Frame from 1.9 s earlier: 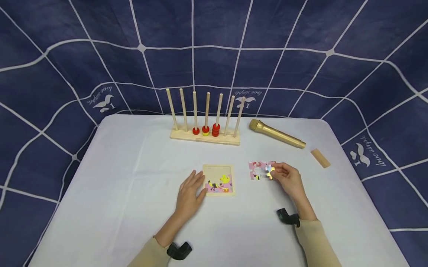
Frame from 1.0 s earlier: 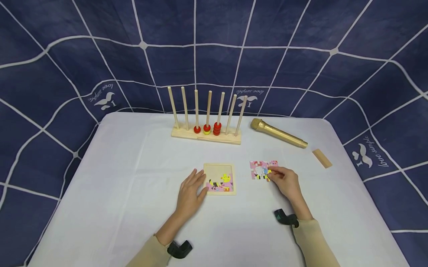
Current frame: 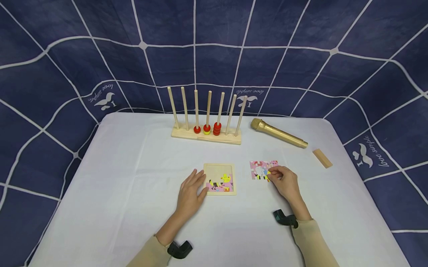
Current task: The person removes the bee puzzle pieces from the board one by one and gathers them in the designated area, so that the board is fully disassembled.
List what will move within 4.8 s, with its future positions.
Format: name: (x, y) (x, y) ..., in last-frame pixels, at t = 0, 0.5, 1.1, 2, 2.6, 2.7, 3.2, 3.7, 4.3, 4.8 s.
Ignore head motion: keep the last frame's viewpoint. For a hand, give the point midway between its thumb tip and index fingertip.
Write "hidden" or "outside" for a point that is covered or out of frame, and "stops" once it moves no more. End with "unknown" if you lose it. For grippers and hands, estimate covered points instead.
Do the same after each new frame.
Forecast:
yellow bee-face puzzle piece: (227, 178) (227, 178) (227, 178) (227, 178) (226, 178) (226, 178) (227, 179) (228, 176) (270, 172) (278, 171)
right hand: (269, 175) (269, 170) (235, 171) (224, 179) (226, 180) (227, 180) (227, 180) (230, 174) (272, 170) (283, 169)

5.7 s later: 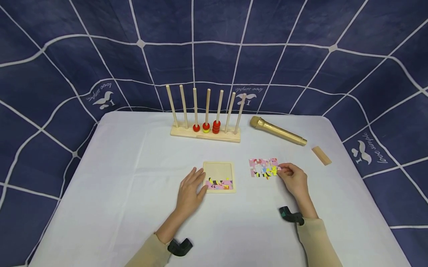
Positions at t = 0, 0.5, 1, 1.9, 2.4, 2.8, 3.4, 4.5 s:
right hand: (280, 170) (280, 171) (279, 171) (282, 168) (244, 167) (213, 178) (209, 188) (210, 186)

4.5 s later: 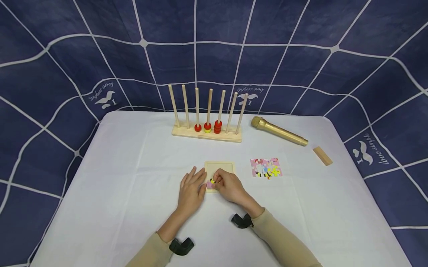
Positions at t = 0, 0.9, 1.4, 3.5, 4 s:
pink corner puzzle piece with bee tail: (211, 184) (247, 175) (260, 177) (258, 181) hidden
right hand: (211, 185) (248, 174) (262, 177) (260, 184) (251, 179)

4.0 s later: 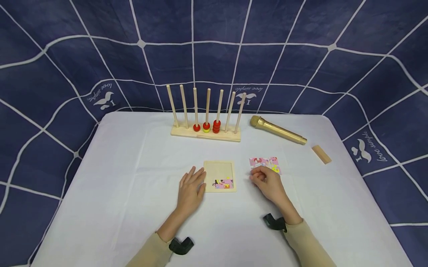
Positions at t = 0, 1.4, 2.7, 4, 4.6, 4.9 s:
pink edge puzzle piece with black stripes: (218, 184) (218, 184) (221, 180) (270, 179) stops
right hand: (250, 178) (219, 186) (222, 179) (271, 180) stops

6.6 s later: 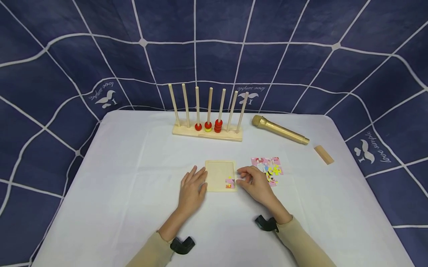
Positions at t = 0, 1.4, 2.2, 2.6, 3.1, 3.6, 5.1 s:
pink corner puzzle piece with orange pot: (230, 184) (230, 183) (228, 184) (233, 180) (274, 172) (291, 173) hidden
right hand: (236, 179) (229, 187) (229, 185) (234, 180) (275, 173) (293, 174) unknown

